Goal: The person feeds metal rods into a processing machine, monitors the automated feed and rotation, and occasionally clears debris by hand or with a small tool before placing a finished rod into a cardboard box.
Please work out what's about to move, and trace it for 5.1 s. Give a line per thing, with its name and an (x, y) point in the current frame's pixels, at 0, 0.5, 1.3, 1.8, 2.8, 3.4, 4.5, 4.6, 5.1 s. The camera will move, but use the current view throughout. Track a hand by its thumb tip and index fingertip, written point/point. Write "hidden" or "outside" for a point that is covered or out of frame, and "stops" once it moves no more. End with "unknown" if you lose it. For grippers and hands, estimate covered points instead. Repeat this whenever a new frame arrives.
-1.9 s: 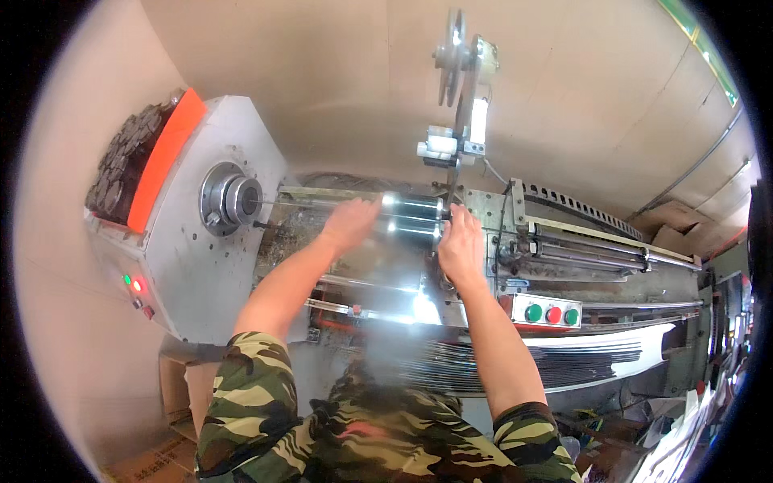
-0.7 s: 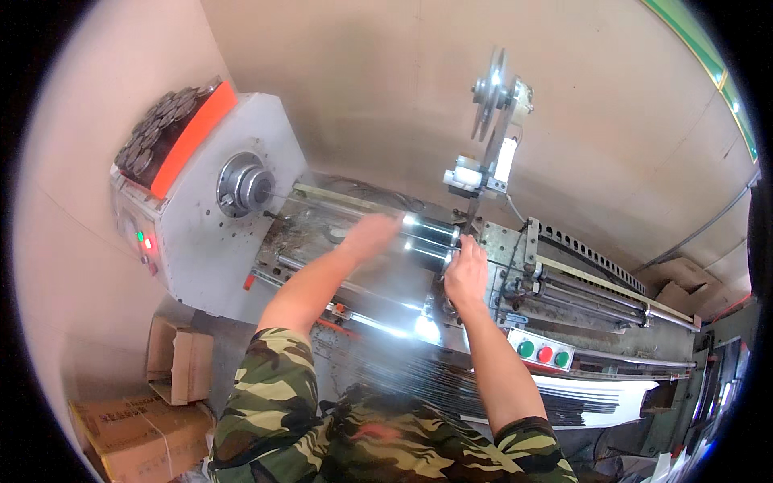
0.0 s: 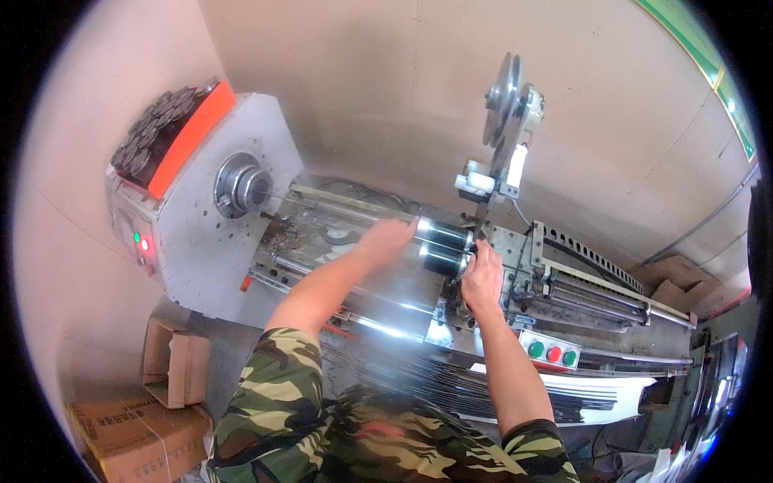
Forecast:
thin dark metal rod: (423, 239) (410, 233) (391, 224) (372, 213) (361, 200) (348, 201) (346, 202) (345, 202) (371, 289)
left hand: (400, 239)/(403, 235) (395, 238)/(408, 220) (392, 234)/(409, 212) (337, 210)/(354, 200) (391, 215)/(405, 208) (336, 200)/(353, 195) (282, 188)/(296, 181) (292, 194)/(307, 187) (269, 226)/(288, 216)
right hand: (474, 259)/(478, 243) (475, 259)/(478, 241) (480, 252)/(484, 239) (479, 254)/(485, 236) (513, 252)/(521, 242) (476, 326)/(484, 316) (399, 303)/(408, 297) (391, 293)/(402, 285) (394, 308)/(396, 302)

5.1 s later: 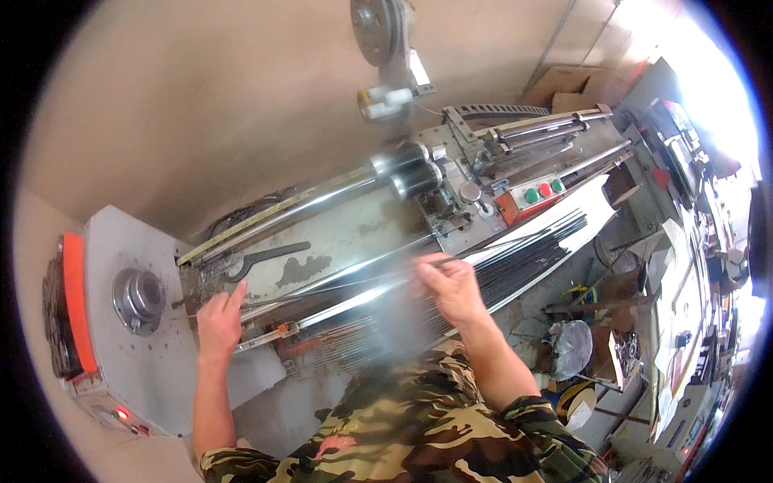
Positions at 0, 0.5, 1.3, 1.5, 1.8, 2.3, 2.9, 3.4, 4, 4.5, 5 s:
thin dark metal rod: (380, 277) (445, 275) (510, 270) (504, 275) hidden hidden hidden hidden hidden hidden hidden
thin dark metal rod: hidden hidden hidden hidden hidden hidden (524, 181) (524, 167) (522, 153) (527, 155) (530, 161)
left hand: (233, 308)/(242, 282) (306, 332)/(301, 321) (373, 343)/(369, 337) (382, 342)/(377, 337) (409, 345)/(402, 341) (416, 329)/(414, 328) (373, 163)/(348, 158) (405, 161)/(409, 165) (403, 162)/(415, 162) (386, 148)/(383, 143) (421, 186)/(417, 180)
right hand: (416, 273)/(412, 268) (503, 251)/(496, 247) (572, 230)/(569, 233) (569, 229)/(565, 230) (547, 250)/(559, 234) (488, 290)/(485, 283) (454, 216)/(456, 213) (447, 218)/(451, 220) (455, 213)/(448, 194) (457, 217)/(458, 217) (461, 211)/(464, 209)

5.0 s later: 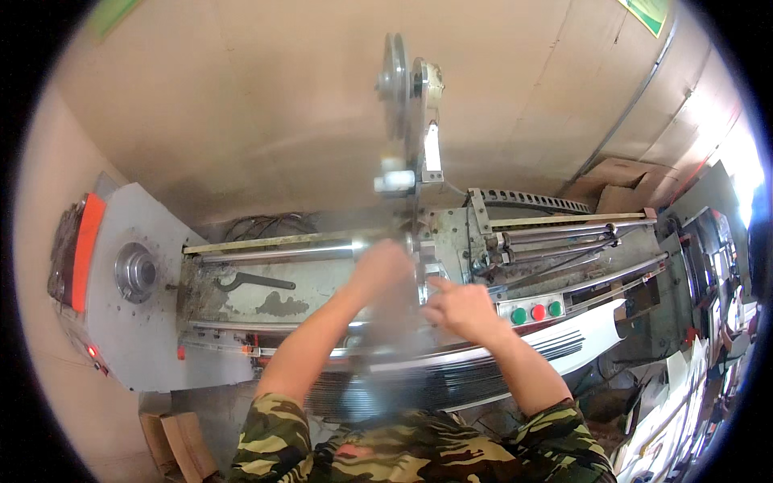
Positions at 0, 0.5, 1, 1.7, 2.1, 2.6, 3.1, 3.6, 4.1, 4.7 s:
thin dark metal rod: (525, 283) (517, 256) (507, 254) (512, 247) (513, 248) (493, 251) (429, 259) (291, 262) (269, 268) (245, 273)
left hand: (404, 274)/(403, 266) (400, 251)/(395, 253) (396, 260)/(396, 255) (387, 252)/(389, 242) (394, 255)/(395, 241) (375, 265)/(375, 239) (315, 282)/(317, 268) (211, 280)/(213, 270) (178, 286)/(179, 273) (184, 292)/(179, 275)
right hand: (428, 316)/(435, 313) (441, 260)/(453, 264) (442, 256)/(448, 256) (500, 280)/(517, 261) (517, 271)/(530, 252) (435, 255)/(439, 249) (384, 260)/(389, 255) (279, 322)/(272, 304) (258, 376)/(254, 359) (194, 276)/(204, 257)

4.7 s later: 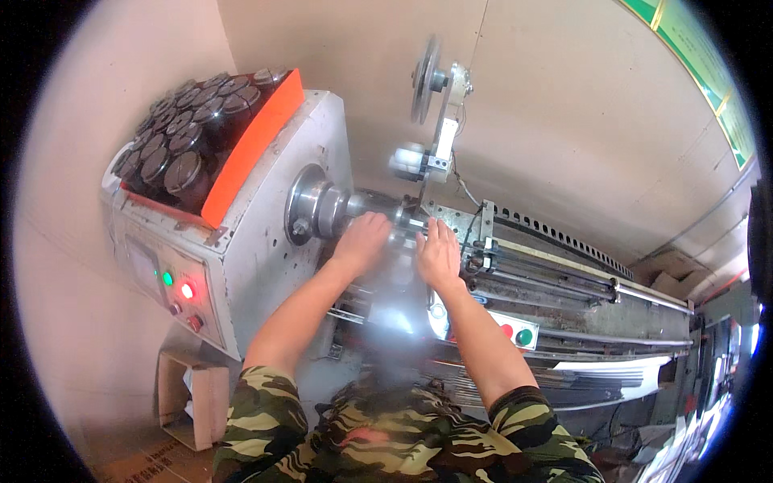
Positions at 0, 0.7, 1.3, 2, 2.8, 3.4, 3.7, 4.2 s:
thin dark metal rod: (495, 255) (465, 243) (469, 248) (480, 250) (488, 251) stops
left hand: (378, 248)/(386, 228) (375, 257)/(375, 228) (375, 257)/(378, 225) (369, 245)/(375, 221) (376, 229)/(391, 210) (387, 233)/(403, 214) (395, 234)/(410, 217) (406, 240)/(421, 220)
right hand: (418, 237)/(432, 221) (420, 238)/(434, 223) (437, 240)/(450, 227) (451, 244)/(466, 231) (464, 247)/(477, 234) (471, 254)/(481, 243) (480, 252)/(490, 240) (492, 256)/(500, 244)

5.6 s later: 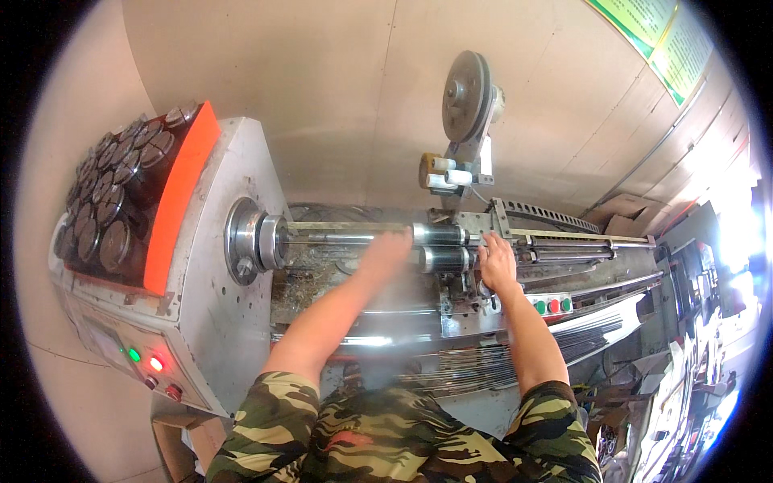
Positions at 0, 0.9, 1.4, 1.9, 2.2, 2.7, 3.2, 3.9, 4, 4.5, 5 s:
thin dark metal rod: (447, 246) (433, 246) (442, 245) (451, 247) (452, 247) (446, 244) (447, 248) (440, 248) (434, 249) (426, 249) (423, 249)
left hand: (397, 250)/(403, 232) (366, 251)/(373, 235) (353, 251)/(362, 236) (353, 253)/(367, 240) (375, 254)/(386, 241) (397, 252)/(407, 243) (373, 254)/(387, 241) (401, 252)/(412, 242) (410, 252)/(420, 244) (404, 254)/(415, 244) (415, 253)/(421, 247)
right hand: (481, 248)/(486, 235) (496, 249)/(500, 237) (504, 248)/(509, 234) (492, 249)/(495, 233) (493, 250)/(496, 234) (494, 249)/(497, 233) (503, 251)/(504, 237) (504, 251)/(506, 237) (506, 250)/(507, 236) (515, 252)/(517, 238) (523, 252)/(525, 239)

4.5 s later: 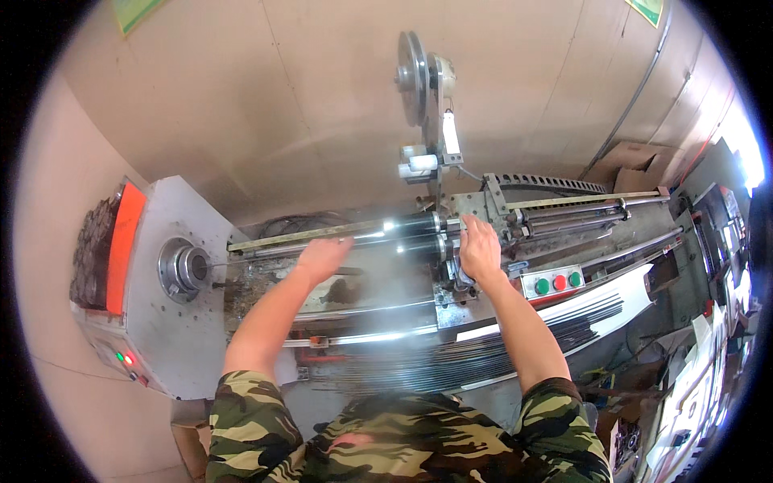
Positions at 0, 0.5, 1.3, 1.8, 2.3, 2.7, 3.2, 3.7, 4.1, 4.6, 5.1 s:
thin dark metal rod: (353, 246) (350, 247) (336, 248) (308, 256) (309, 253) (355, 286) hidden hidden hidden hidden hidden
thin dark metal rod: hidden hidden hidden hidden hidden hidden hidden hidden (507, 310) (539, 241) (535, 223)
left hand: (334, 254)/(347, 242) (348, 252)/(356, 244) (349, 251)/(357, 242) (271, 263)/(282, 252) (237, 269)/(245, 261) (275, 282)/(284, 272) (364, 380)/(368, 374) (393, 358)/(393, 356) (372, 340)/(368, 321) (430, 219)/(432, 218) (430, 217)/(435, 222)
right hand: (462, 235)/(465, 217) (473, 234)/(476, 217) (504, 278)/(515, 264) (453, 302)/(464, 288) (425, 300)/(432, 287) (373, 290)/(369, 262) (454, 373)/(457, 367) (471, 349)/(471, 341) (463, 335)/(468, 331) (447, 277)/(450, 275) (445, 260)/(449, 255)

